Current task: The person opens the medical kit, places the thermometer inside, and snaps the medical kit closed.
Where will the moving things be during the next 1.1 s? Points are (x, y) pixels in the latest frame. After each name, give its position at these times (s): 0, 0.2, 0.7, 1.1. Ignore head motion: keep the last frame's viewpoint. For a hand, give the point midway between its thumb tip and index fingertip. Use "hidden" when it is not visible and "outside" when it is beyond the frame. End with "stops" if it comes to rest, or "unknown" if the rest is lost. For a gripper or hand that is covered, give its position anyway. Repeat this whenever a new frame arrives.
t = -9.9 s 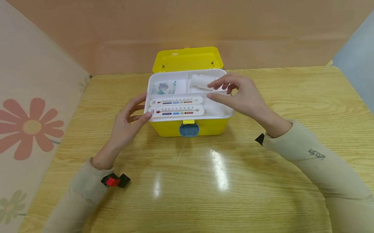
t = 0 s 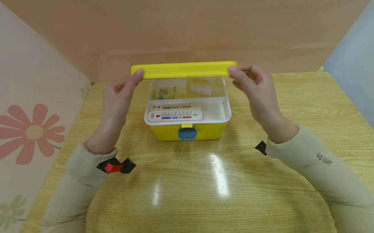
left hand: (144, 76) (145, 80) (145, 85) (146, 92)
right hand: (235, 71) (234, 75) (233, 84) (232, 88)

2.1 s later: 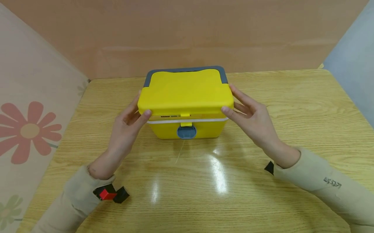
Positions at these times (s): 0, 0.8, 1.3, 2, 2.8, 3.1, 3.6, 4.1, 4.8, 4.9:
left hand: (146, 100) (148, 106) stops
right hand: (231, 97) (230, 103) (229, 104) (231, 107) (231, 108) (231, 108) (223, 114) (206, 133) (198, 138) (198, 138)

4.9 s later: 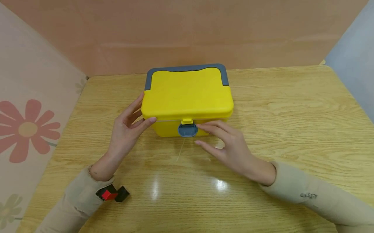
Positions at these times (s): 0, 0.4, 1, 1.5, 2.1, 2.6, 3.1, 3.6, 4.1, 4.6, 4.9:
right hand: (200, 136) (199, 134) (196, 134) (197, 135) (198, 133) (198, 128) (199, 128) (196, 127) stops

